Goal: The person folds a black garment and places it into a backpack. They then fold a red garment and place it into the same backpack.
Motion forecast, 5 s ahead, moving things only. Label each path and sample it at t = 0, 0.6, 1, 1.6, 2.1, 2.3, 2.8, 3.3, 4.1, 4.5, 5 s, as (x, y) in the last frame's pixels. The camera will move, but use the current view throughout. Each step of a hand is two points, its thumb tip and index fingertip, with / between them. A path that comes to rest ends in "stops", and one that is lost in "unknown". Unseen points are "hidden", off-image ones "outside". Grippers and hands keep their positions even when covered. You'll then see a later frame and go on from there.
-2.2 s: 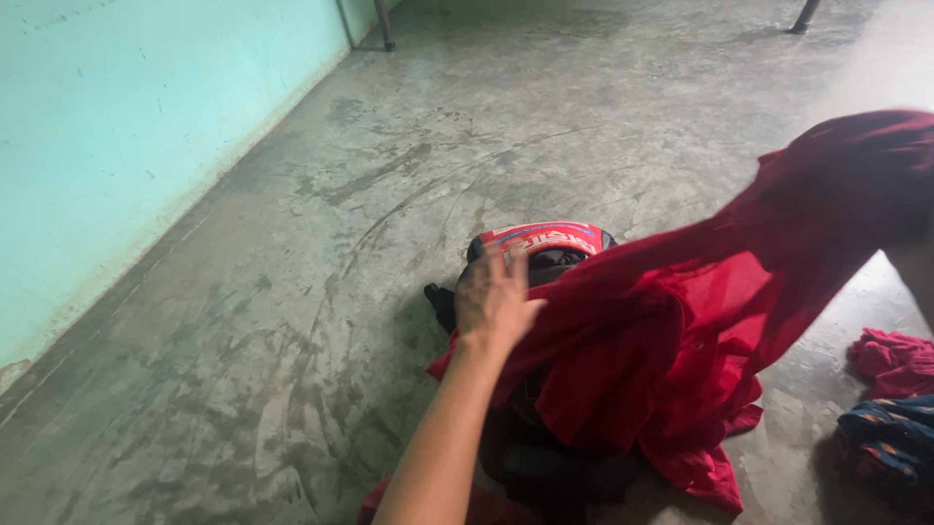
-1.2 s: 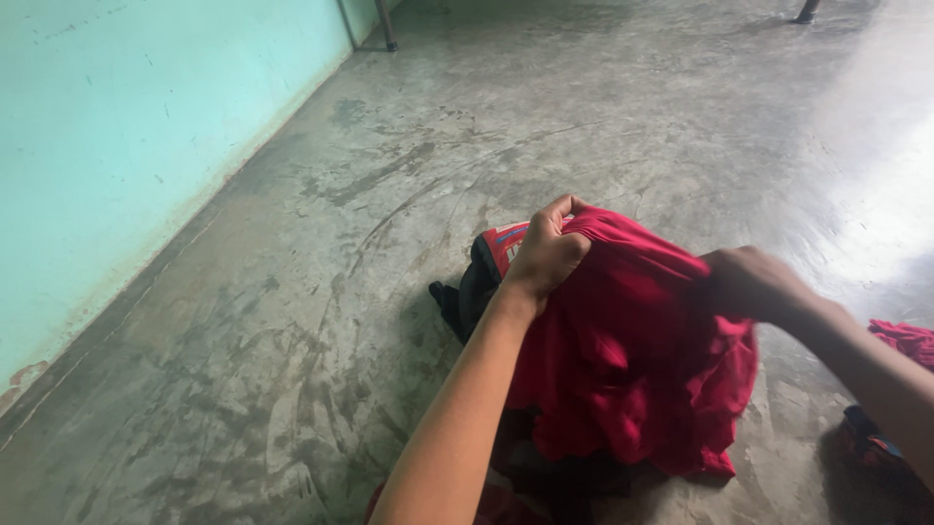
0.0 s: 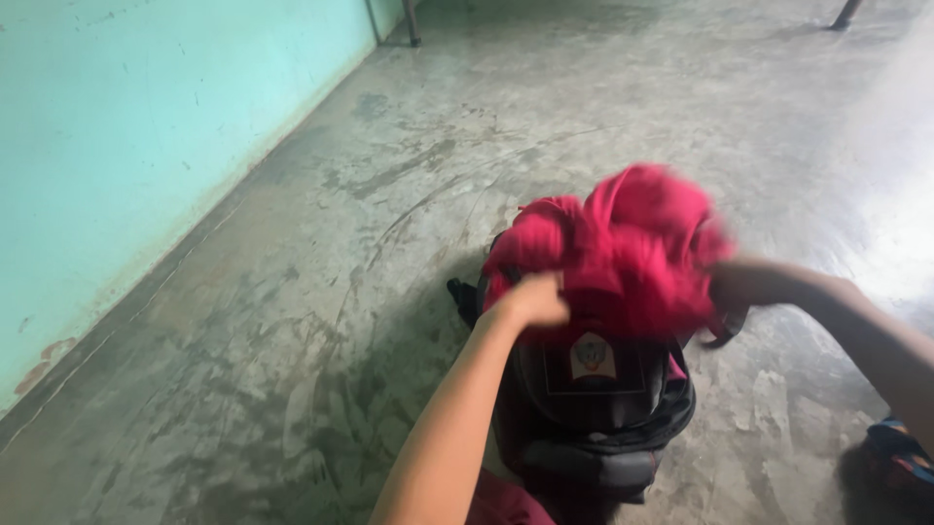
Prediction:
red garment: (620, 260) (611, 285) (601, 305) (607, 320) (604, 326) (603, 329) (638, 343) (633, 348) (646, 366) (647, 362) (639, 371)
left hand: (562, 302)/(566, 267) (604, 293)/(617, 262) (517, 300)/(517, 292) (591, 374)/(575, 349) (559, 338)/(526, 331) (572, 328)/(553, 332) (647, 388)/(673, 363) (631, 382)/(654, 352) (587, 347)/(587, 343) (568, 365)/(563, 355) (503, 403)/(507, 380)
right hand: (698, 282)/(674, 276) (645, 313)/(622, 258) (693, 335)/(678, 279) (687, 381)/(669, 378) (717, 376)/(691, 351) (667, 327)/(640, 299) (605, 314)/(596, 307) (607, 299)/(575, 265) (686, 333)/(659, 317) (732, 243)/(713, 258) (713, 283)/(728, 286)

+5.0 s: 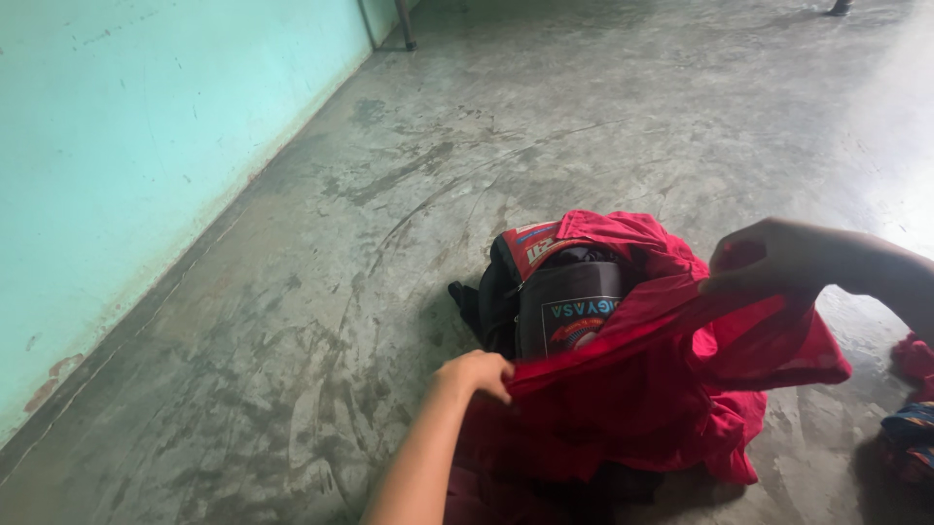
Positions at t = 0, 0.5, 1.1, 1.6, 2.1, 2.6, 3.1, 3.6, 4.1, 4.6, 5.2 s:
red garment: (642, 365) (612, 340) (700, 255) (659, 315) (658, 328) (655, 351) (651, 354) (651, 359) (652, 376) stops
left hand: (506, 400)/(510, 377) (454, 289)/(454, 282) (529, 32)/(565, 52) (547, 213)/(532, 183) (517, 233)/(522, 239) (545, 252)/(552, 243) (560, 241)/(559, 237) (549, 229)/(555, 233) (595, 260)/(600, 258) (597, 260)/(597, 247) (630, 268)/(625, 251)
right hand: (714, 275)/(731, 277) (792, 241)/(793, 244) (817, 104)/(810, 94) (689, 158)/(706, 149) (738, 213)/(716, 207) (749, 196)/(697, 199) (732, 239)/(708, 220) (752, 208)/(730, 203) (623, 286)/(618, 282) (617, 284)/(612, 278) (640, 254)/(630, 265)

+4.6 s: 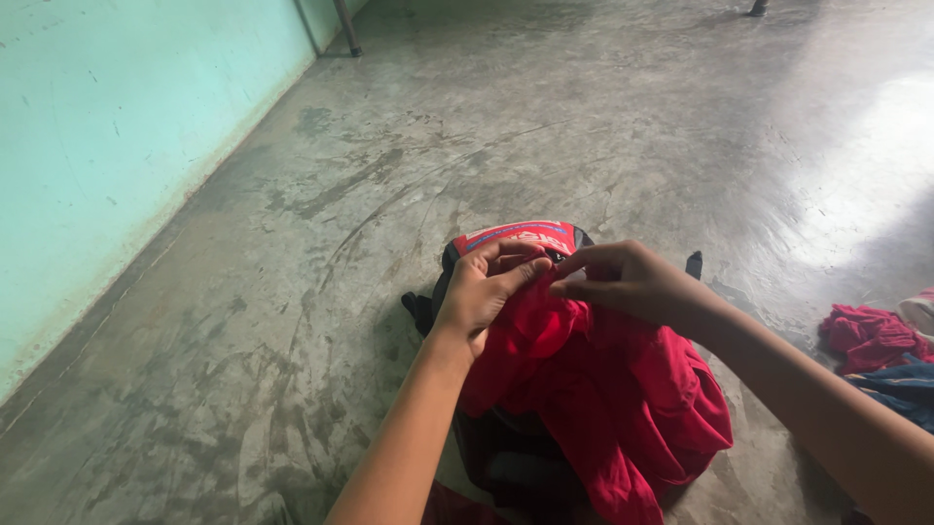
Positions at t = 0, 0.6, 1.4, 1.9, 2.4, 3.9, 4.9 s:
red garment: (606, 379) (607, 378) (609, 373) (608, 325) (603, 359) (584, 349) (604, 368)
left hand: (542, 265)/(541, 252) (574, 272)/(569, 255) (559, 293)/(568, 275) (455, 268)/(464, 247) (471, 273)/(455, 235) (467, 255)/(464, 246) (530, 295)/(508, 272)
right hand: (562, 289)/(559, 282) (582, 257)/(574, 268) (588, 259)/(575, 258) (671, 179)/(662, 177) (619, 219)/(616, 212) (664, 244)/(655, 230) (633, 212)/(627, 213)

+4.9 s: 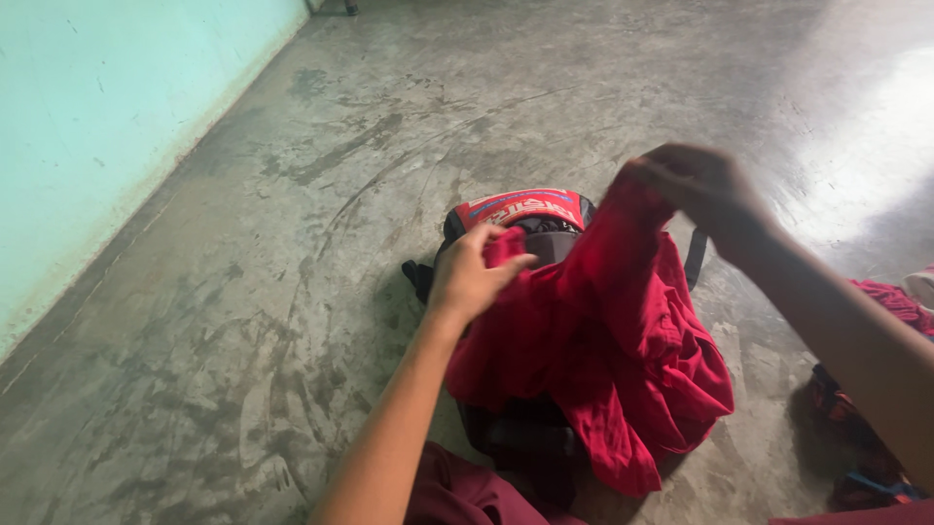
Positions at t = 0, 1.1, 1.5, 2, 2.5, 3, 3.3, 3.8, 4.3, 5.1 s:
red garment: (606, 335) (605, 341) (612, 345) (609, 354) (605, 355) (607, 361) stops
left hand: (533, 260)/(510, 236) (548, 237)/(524, 202) (554, 236)/(539, 219) (553, 248)/(544, 224) (556, 236)/(556, 221) (557, 238)/(557, 224) (560, 253)/(536, 198) (564, 250)/(573, 224) (562, 241)/(560, 238) (580, 270)/(567, 246)
right hand: (644, 174)/(637, 175) (580, 225)/(578, 214) (583, 232)/(580, 226) (586, 242)/(581, 234) (577, 241)/(582, 226) (581, 236)/(573, 233) (585, 230)/(574, 237) (595, 234)/(582, 229) (597, 239)/(593, 229) (595, 269)/(570, 225)

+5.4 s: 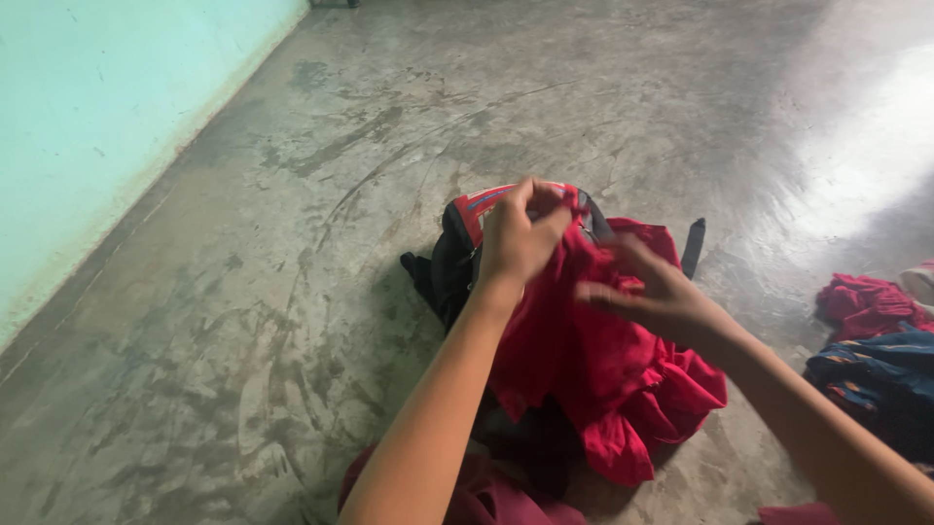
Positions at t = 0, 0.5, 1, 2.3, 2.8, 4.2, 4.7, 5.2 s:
red garment: (598, 343) (591, 316) (629, 347) (654, 292) (744, 311) (682, 87) (591, 29) (541, 19)
left hand: (566, 208)/(559, 199) (534, 155)/(517, 151) (610, 182)/(645, 170) (624, 193)/(618, 188) (694, 318)/(711, 285) (570, 32)/(563, 8) outside outside
right hand: (588, 295)/(595, 254) (630, 337)/(607, 281) (583, 276)/(609, 296) (748, 161)/(716, 155) (755, 229)/(743, 226) outside outside outside

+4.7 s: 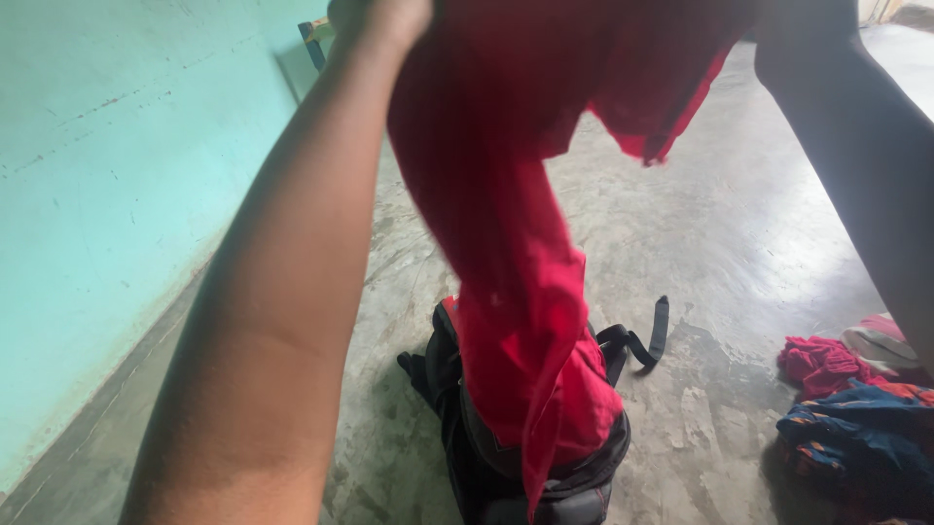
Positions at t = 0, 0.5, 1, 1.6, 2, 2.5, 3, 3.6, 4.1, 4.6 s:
red garment: (518, 175) (479, 169) (496, 227) (516, 281) (501, 220) (524, 343) (531, 349) (521, 375) (545, 390) (576, 367)
left hand: outside (438, 3)/outside (444, 75)/(448, 62) (451, 216)/(471, 217) (466, 187)/(471, 166) (521, 364)/(490, 275) (568, 451)/(574, 426) (584, 418)/(588, 387) (555, 363)/(554, 350) (526, 302)/(528, 291)
right hand: (739, 34)/(730, 42) (656, 66)/(657, 71) (596, 60)/(600, 57) (578, 177)/(589, 198) (660, 121)/(653, 91) (592, 303)/(577, 291) (651, 335)/(627, 309) (617, 436)/(588, 394) (705, 466)/(670, 474) (684, 381)/(659, 382)

